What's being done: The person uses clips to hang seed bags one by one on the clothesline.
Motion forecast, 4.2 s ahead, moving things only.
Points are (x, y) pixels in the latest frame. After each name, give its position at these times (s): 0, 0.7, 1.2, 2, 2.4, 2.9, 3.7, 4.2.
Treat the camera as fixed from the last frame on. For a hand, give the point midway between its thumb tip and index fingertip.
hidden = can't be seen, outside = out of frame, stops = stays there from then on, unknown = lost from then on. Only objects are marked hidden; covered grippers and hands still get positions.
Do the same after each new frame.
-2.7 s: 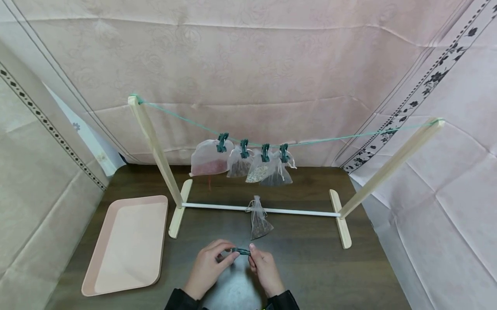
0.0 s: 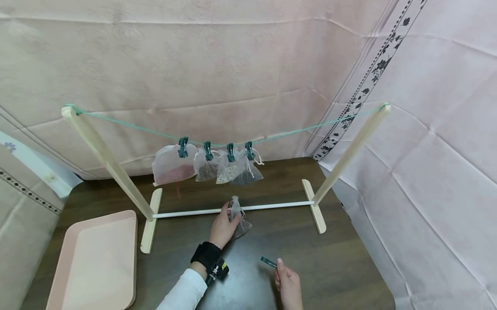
dark green clip: (269, 263) (272, 262) (276, 257) (291, 215) (296, 196) (296, 174) (288, 147) (276, 140)
small mesh bag of dark seeds: (241, 220) (243, 223) (245, 225) (259, 219) (265, 205) (273, 189) (271, 167) (263, 165)
left hand: (232, 208) (236, 211) (242, 211) (259, 207) (264, 195) (272, 172) (272, 147) (268, 144)
right hand: (277, 270) (280, 271) (283, 265) (301, 225) (305, 205) (308, 186) (299, 156) (285, 147)

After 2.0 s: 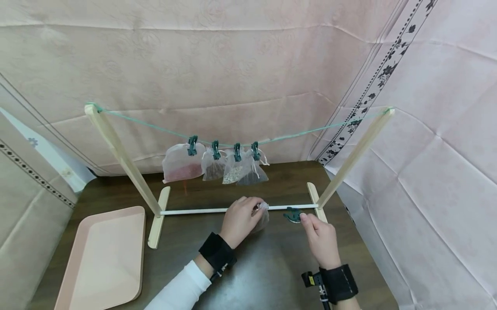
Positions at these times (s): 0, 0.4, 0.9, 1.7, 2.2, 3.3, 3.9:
dark green clip: (294, 215) (299, 196) (300, 174) (292, 148) (281, 141) (274, 149) (274, 156)
small mesh bag of dark seeds: (262, 218) (268, 203) (277, 187) (275, 167) (268, 165) (263, 173) (264, 178)
left hand: (263, 207) (268, 194) (277, 172) (277, 148) (273, 144) (266, 154) (266, 159)
right hand: (304, 225) (308, 205) (311, 185) (303, 156) (289, 148) (278, 158) (275, 163)

